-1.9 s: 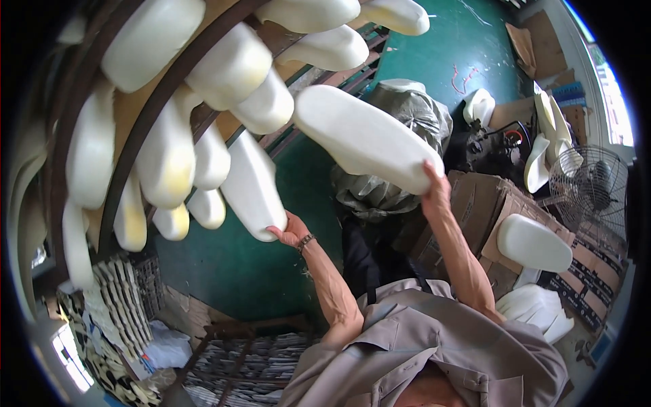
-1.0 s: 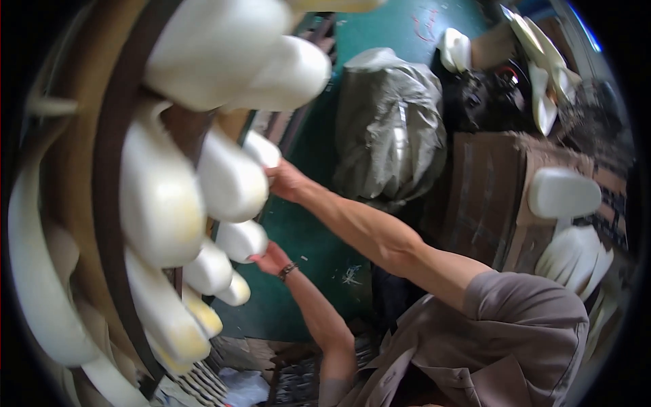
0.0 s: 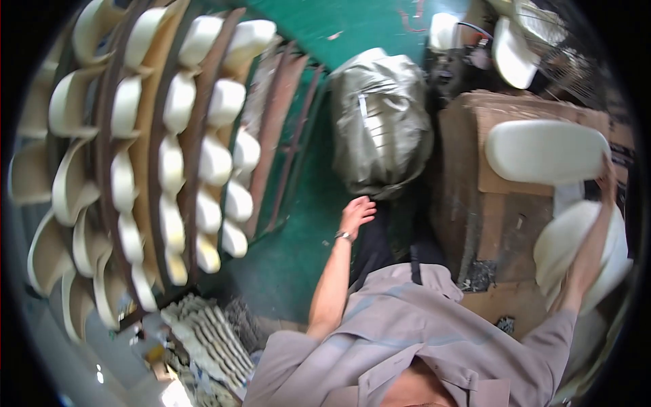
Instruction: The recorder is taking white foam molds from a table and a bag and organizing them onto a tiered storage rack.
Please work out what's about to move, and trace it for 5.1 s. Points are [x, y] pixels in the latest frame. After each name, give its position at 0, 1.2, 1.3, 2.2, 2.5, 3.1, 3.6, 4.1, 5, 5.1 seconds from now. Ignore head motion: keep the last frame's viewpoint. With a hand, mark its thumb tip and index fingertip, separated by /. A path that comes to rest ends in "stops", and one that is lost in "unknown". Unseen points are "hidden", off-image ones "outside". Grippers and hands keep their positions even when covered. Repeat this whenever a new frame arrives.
white foam mold: [547, 153] [273, 103] [265, 109] [254, 110] stops
yellow-tinged foam mold: hidden hidden hidden [612, 277] [611, 267] [598, 285] [593, 278] [588, 275] [551, 286] [537, 282]
left hand: [366, 200]/[368, 197] [313, 265]/[317, 264] [313, 265]/[317, 264] [386, 169]/[385, 162] [508, 208]/[509, 198] [559, 253]/[561, 244] [563, 283]/[571, 249] [541, 223]/[543, 210] [545, 261]/[558, 217] [528, 258]/[533, 230]
right hand: [609, 149]/[603, 142] [265, 110]/[268, 107] [261, 111]/[264, 108] [565, 283]/[568, 288] [593, 300]/[582, 294] [563, 324]/[565, 308] [611, 288]/[610, 283] unknown

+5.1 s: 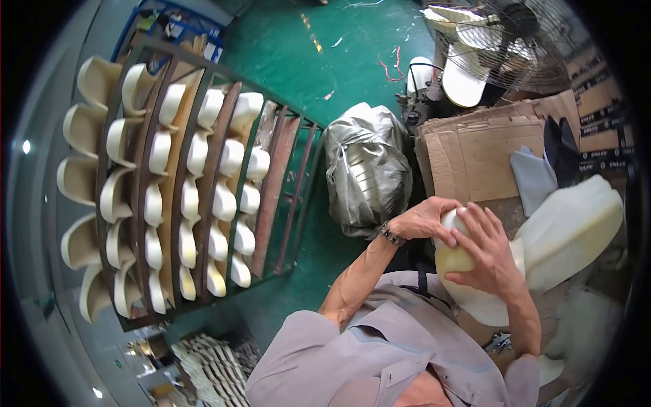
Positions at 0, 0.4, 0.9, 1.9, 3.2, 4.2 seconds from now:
yellow-tinged foam mold: [470, 267] [410, 260] [364, 247] [306, 133] [268, 127] [268, 127]
white foam mold: hidden [395, 218] [337, 207] [283, 236] [291, 222] [262, 273]
left hand: [458, 246]/[467, 222] [416, 240]/[413, 216] [370, 228]/[364, 207] [280, 262]/[278, 264] [290, 265]/[296, 261] [279, 285]/[278, 278]
right hand: [454, 276]/[457, 233] [423, 280]/[431, 244] [393, 270]/[372, 229] [334, 129]/[346, 125] [370, 222]/[373, 224] [406, 261]/[414, 256]

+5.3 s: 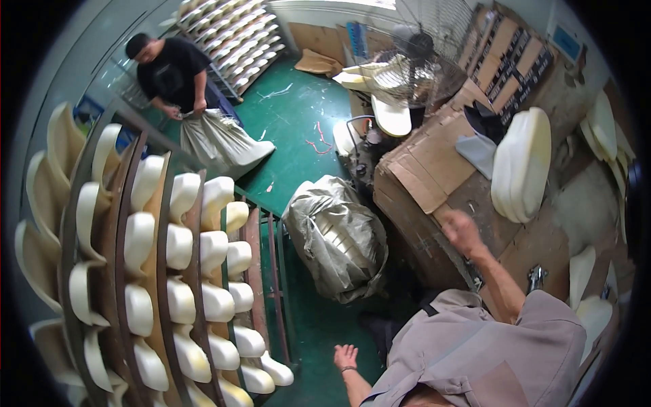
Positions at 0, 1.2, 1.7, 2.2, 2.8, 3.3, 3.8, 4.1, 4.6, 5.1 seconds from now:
yellow-tinged foam mold: [529, 165] [526, 166] [528, 167] [527, 177] [496, 212] [512, 195] [527, 182] [516, 191] [400, 226] [304, 309]
white foam mold: hidden hidden hidden hidden hidden hidden hidden [533, 186] [502, 185] [393, 224]
left hand: [335, 344]/[339, 344] [372, 289]/[367, 289] [464, 213]/[455, 207] [493, 193]/[484, 200] [441, 198]/[428, 190] [470, 210]/[468, 205] [521, 214]/[529, 219] [500, 207]/[509, 205] [416, 254]/[405, 251] [347, 313]/[337, 320]
right hand: [447, 228]/[447, 217] [541, 176]/[532, 180] [540, 178]/[532, 182] [536, 189]/[526, 195] [507, 234]/[495, 239] [554, 206]/[554, 206] [552, 199]/[554, 204] [551, 197]/[566, 193] [550, 163]/[547, 161] [449, 178]/[445, 171]

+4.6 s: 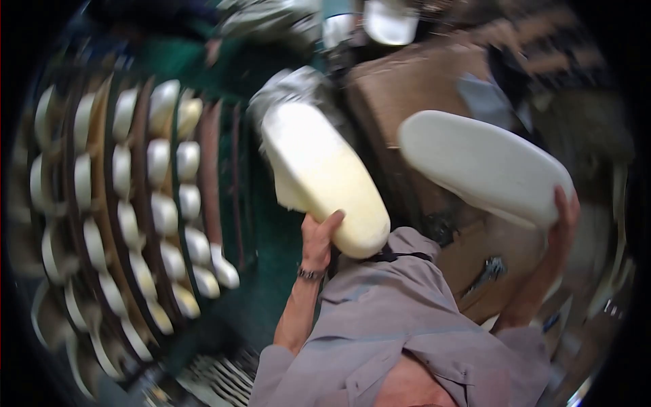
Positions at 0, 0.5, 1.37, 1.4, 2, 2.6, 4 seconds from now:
yellow-tinged foam mold: [325, 178] [236, 230] [222, 239] [223, 239] [217, 243] stops
white foam mold: [486, 168] [329, 163] [223, 198] [221, 198] [210, 205] stops
white foam mold: hidden [466, 173] [466, 173] [466, 173] [466, 173] [466, 173] [443, 205]
left hand: [341, 213]/[335, 199] [273, 242]/[267, 244] [222, 262]/[227, 252] [221, 263]/[227, 252] [222, 266]/[223, 255] [277, 229]/[278, 228] [456, 245]/[452, 252]
right hand: [560, 187]/[557, 177] [406, 138]/[409, 123] [241, 189]/[249, 180] [236, 190]/[243, 182] [243, 215]/[253, 203] [481, 144]/[501, 128] [502, 254]/[492, 252]

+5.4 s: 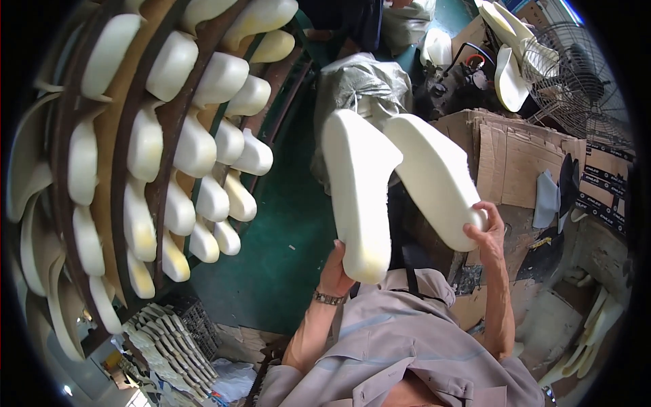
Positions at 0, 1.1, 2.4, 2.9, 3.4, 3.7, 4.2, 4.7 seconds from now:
white foam mold: [361, 193] [281, 119] [276, 112] [270, 110] [269, 119] stops
white foam mold: [435, 181] [324, 85] [298, 67] [292, 68] stops
left hand: [336, 241]/[362, 231] [274, 133]/[278, 132] [261, 120]/[262, 122] [255, 128]/[271, 127] [322, 232]/[315, 228] [327, 285]/[327, 285] [313, 292]/[310, 290] [306, 310]/[306, 306]
right hand: [467, 228]/[475, 207] [367, 104]/[372, 96] [308, 58]/[317, 62] [382, 244]/[388, 244] [393, 228]/[392, 223] [423, 235]/[422, 236] [401, 245]/[400, 240] [372, 269]/[371, 266]

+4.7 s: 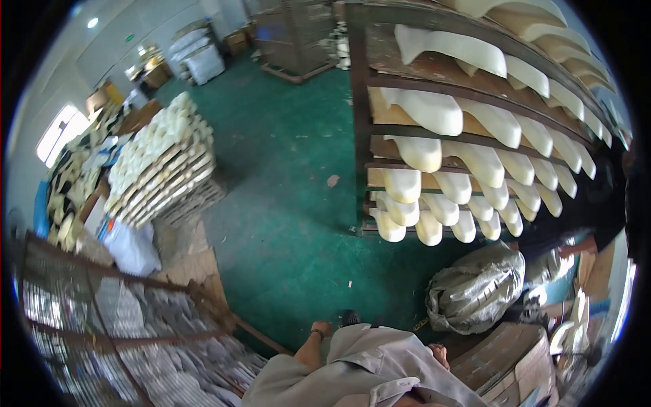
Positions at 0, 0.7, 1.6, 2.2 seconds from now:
tiered storage rack: [473, 127] [473, 127] [461, 119] [463, 97]
left hand: [336, 326]/[338, 324] [352, 129]/[335, 119] [340, 84]/[317, 88] [304, 64]/[283, 54]
right hand: [428, 353]/[428, 351] [408, 323]/[410, 322] [405, 326]/[404, 327] [474, 297]/[471, 296]

